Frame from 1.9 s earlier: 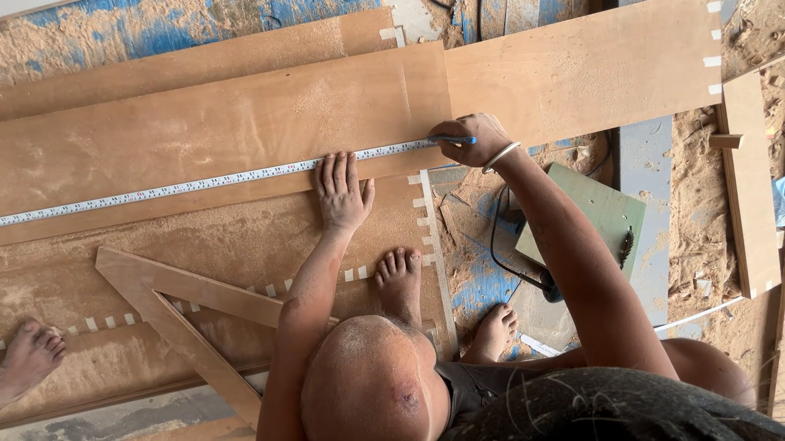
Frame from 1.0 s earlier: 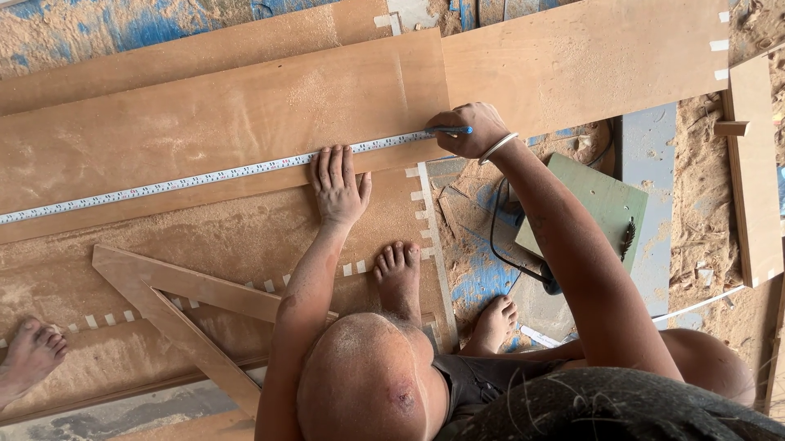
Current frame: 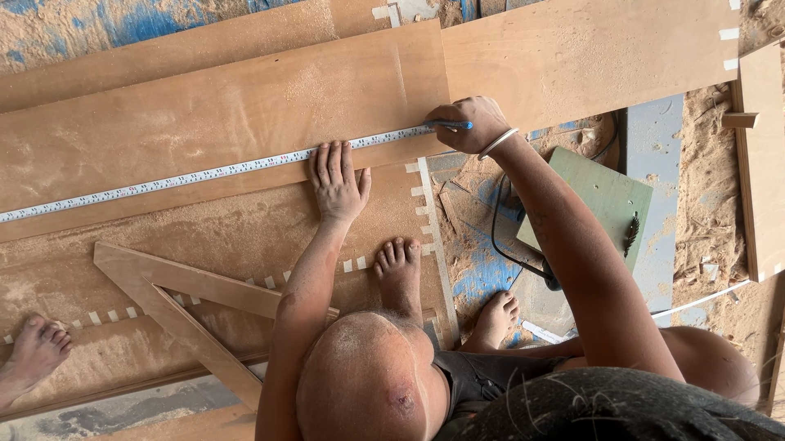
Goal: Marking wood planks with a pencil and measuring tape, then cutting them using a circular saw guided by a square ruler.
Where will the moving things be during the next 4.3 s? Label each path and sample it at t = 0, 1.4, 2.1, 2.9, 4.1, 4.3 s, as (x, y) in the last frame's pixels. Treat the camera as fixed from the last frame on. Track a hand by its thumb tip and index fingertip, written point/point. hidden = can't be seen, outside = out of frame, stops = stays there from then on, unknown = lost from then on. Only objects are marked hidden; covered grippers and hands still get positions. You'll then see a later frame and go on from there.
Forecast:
green tape measure: (233, 169) (235, 170) (200, 228) (247, 274) (517, 229) (517, 229)
blue pencil: (451, 124) (482, 88) (466, 191) hidden (621, 212) (621, 212)
long wooden plank: (227, 126) (227, 126) (227, 126) (227, 126) (177, 128) (177, 123)
left hand: (367, 168)/(344, 142) (366, 168)/(344, 141) (375, 224)/(367, 202) (368, 259)/(361, 244) (283, 179)/(239, 154) (284, 172)/(243, 146)
right hand: (438, 127)/(431, 121) (449, 123)/(471, 110) (448, 163)/(472, 165) (441, 235)/(441, 241) (439, 116)/(437, 119) (436, 113)/(438, 120)

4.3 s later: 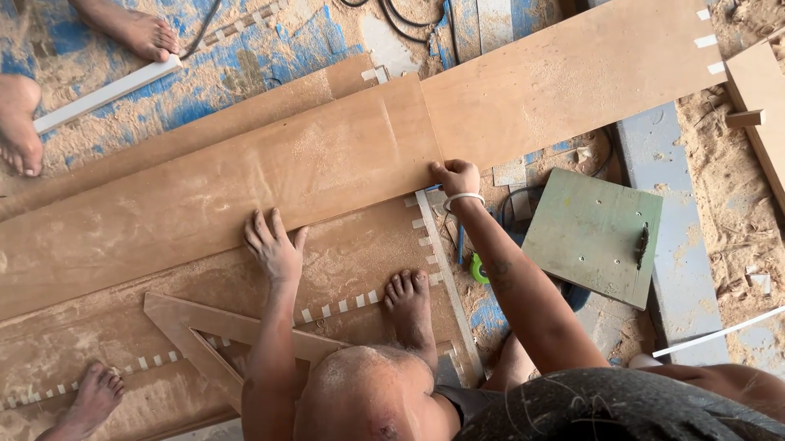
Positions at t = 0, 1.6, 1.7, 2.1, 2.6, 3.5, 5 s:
wooden triangular square ruler: (227, 347) hidden (243, 353) (308, 173) (364, 120) (373, 88) (375, 81)
long wooden plank: (221, 196) (227, 160) stops
right hand: (432, 162)/(437, 168) (408, 221)/(409, 220) (397, 233)/(399, 233) (388, 246)/(388, 224) (427, 185)/(421, 181) (443, 175)/(437, 150) (445, 168)/(444, 142)

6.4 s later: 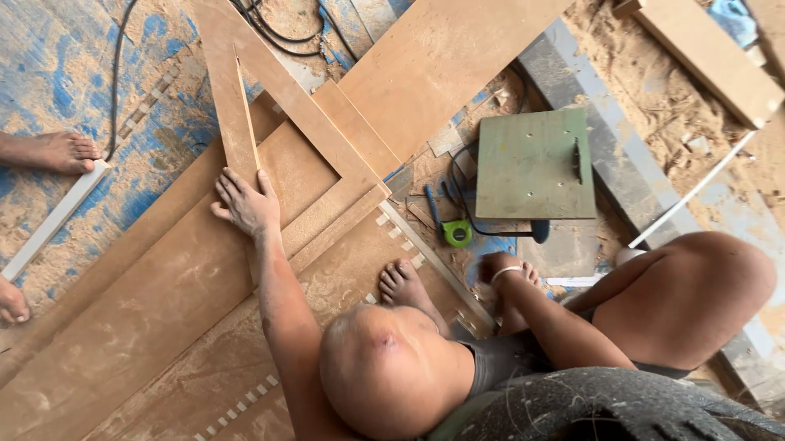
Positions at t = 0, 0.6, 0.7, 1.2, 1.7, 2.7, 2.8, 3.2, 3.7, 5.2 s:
wooden triangular square ruler: (292, 157) (286, 138) (284, 138) (289, 157) (299, 177) (299, 184) stops
blue circular saw with green base plate: (535, 168) (535, 146) (534, 139) (485, 176) (452, 201) (418, 203) (416, 201) (406, 193) (393, 181) (342, 143)
left hand: (260, 171)/(223, 168) (261, 162)/(223, 158) (260, 165)/(222, 162) (261, 178)/(224, 174) (267, 189)/(232, 185) (269, 197)/(235, 195) stops
right hand: (490, 238)/(486, 243) (552, 183)/(552, 184) (561, 164)/(559, 166) (525, 157)/(495, 172) (461, 236)/(466, 220) (440, 237)/(445, 237) (438, 236)/(445, 235) (432, 226)/(438, 225) (422, 214)/(428, 212) (381, 164)/(386, 164)

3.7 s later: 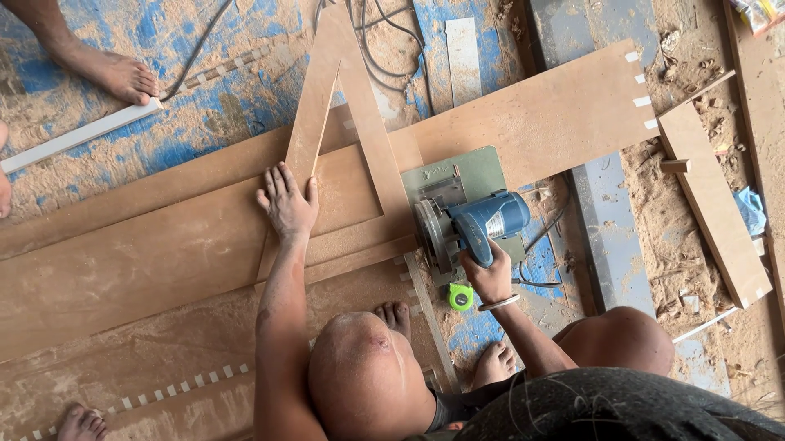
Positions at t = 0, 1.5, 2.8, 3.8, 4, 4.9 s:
wooden triangular square ruler: (343, 178) (342, 179) (346, 169) (350, 161) (352, 160) (334, 179)
blue circular saw with green base plate: (469, 217) (451, 168) (483, 148) (560, 232) (562, 238) (552, 260)
left hand: (312, 179)/(279, 163) (311, 178)/(277, 161) (316, 177)/(280, 160) (315, 166)/(282, 151) (317, 165)/(283, 149) (368, 260)/(340, 221)
right hand: (463, 252)/(466, 252) (450, 195)/(451, 197) (483, 178)/(485, 173) (574, 270)/(570, 268) (561, 271)/(561, 271) (437, 306)/(442, 308)

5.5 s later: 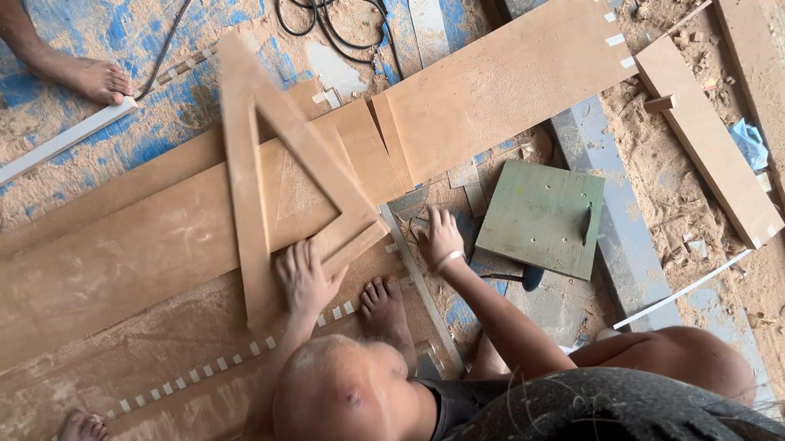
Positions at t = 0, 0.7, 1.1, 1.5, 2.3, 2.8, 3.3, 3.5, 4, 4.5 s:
wooden triangular square ruler: (288, 202) (221, 313) (224, 344) (241, 349) stops
long wooden plank: (190, 233) (190, 233) (190, 233) (190, 233) (171, 221) (136, 251) (101, 302) (88, 301) outside (54, 271)
narrow wooden offcut strip: (394, 141) (397, 161) (395, 159) (355, 40) (290, 33) (238, 27) (238, 27) (238, 27) (238, 27) hidden
left hand: (346, 266)/(311, 237) (330, 340)/(287, 326) (322, 340)/(279, 329) (318, 309)/(281, 296) (367, 226)/(348, 200) (397, 222)/(402, 172) (418, 207)/(417, 191) (417, 213)/(413, 194) (310, 244)/(305, 226) (232, 253)/(230, 233)
right hand: (419, 233)/(430, 206) (406, 212)/(408, 203) (419, 209)/(413, 204) (401, 108)/(403, 83) (405, 189)/(413, 167) (414, 204)/(413, 180) (412, 223)/(411, 194) (418, 220)/(419, 193) (414, 212)/(415, 192) (405, 231)/(406, 215)

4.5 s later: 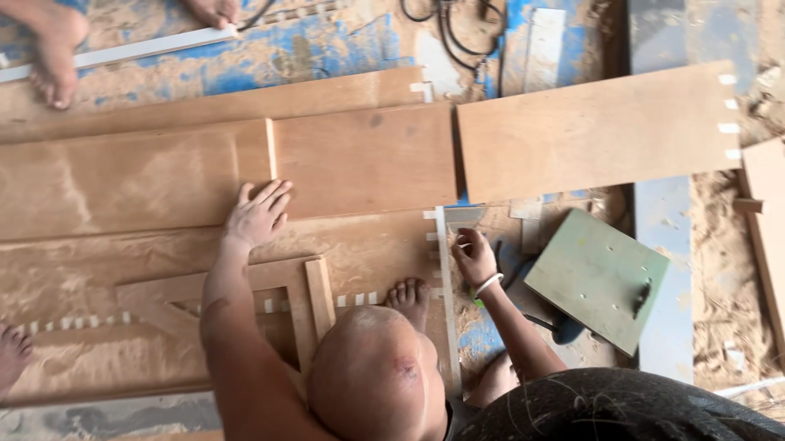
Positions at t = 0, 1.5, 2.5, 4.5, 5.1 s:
green tape measure: (476, 298) (476, 298) (485, 259) (360, 237) (338, 238)
blue pencil: hidden (492, 226) (487, 246) hidden hidden
long wooden plank: (129, 180) (199, 156) (199, 156) hidden hidden
left hand: (284, 215)/(287, 196) (456, 181)/(455, 153) (447, 170)/(441, 149) (120, 240)/(132, 236) (132, 256)/(142, 247)
right hand: (454, 246)/(459, 231) (485, 237)/(498, 233) (471, 266)/(496, 251) unknown

